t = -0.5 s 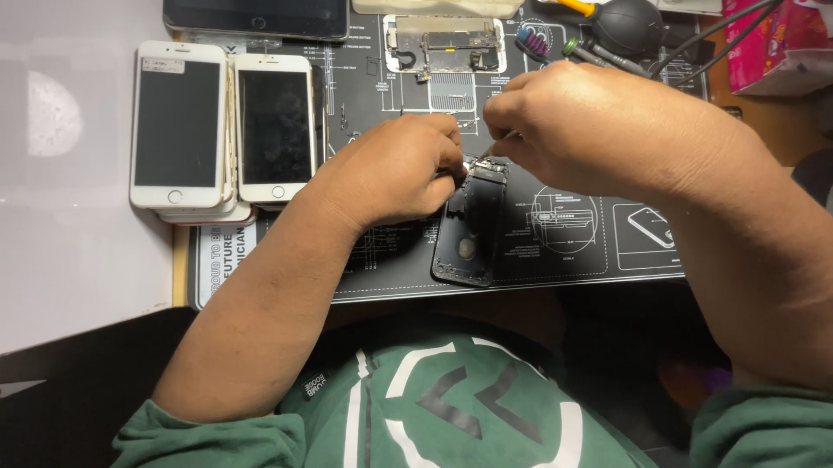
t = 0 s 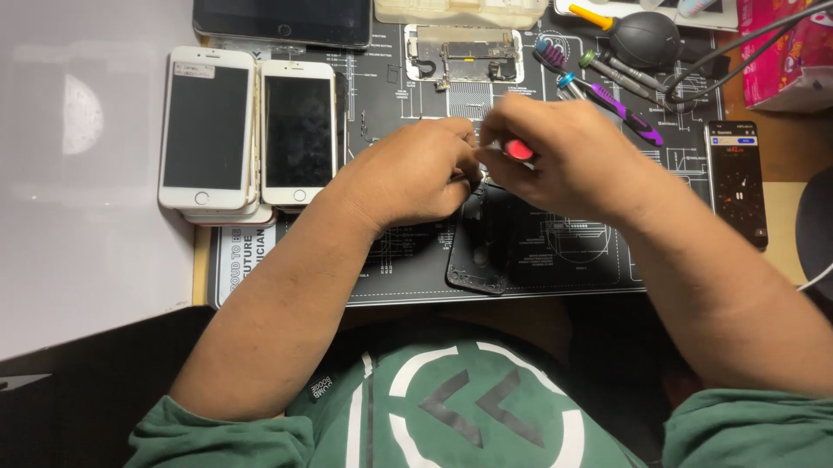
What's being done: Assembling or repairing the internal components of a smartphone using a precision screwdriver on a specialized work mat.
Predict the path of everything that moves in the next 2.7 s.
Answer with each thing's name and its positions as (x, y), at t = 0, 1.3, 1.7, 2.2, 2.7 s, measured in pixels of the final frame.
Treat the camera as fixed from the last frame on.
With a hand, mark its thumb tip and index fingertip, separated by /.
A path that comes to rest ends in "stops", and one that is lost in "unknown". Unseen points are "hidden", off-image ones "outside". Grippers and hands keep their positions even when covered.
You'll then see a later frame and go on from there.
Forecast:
silver precision screwdriver with red cap: (513, 152) (611, 46) (586, 73) (566, 7) (577, 6)
left hand: (460, 185)/(465, 196) (485, 188)/(483, 167) (479, 173)/(476, 158) stops
right hand: (488, 159)/(497, 140) (574, 45)/(576, 38) (546, 87)/(549, 84) (545, 7)/outside (553, 7)/outside

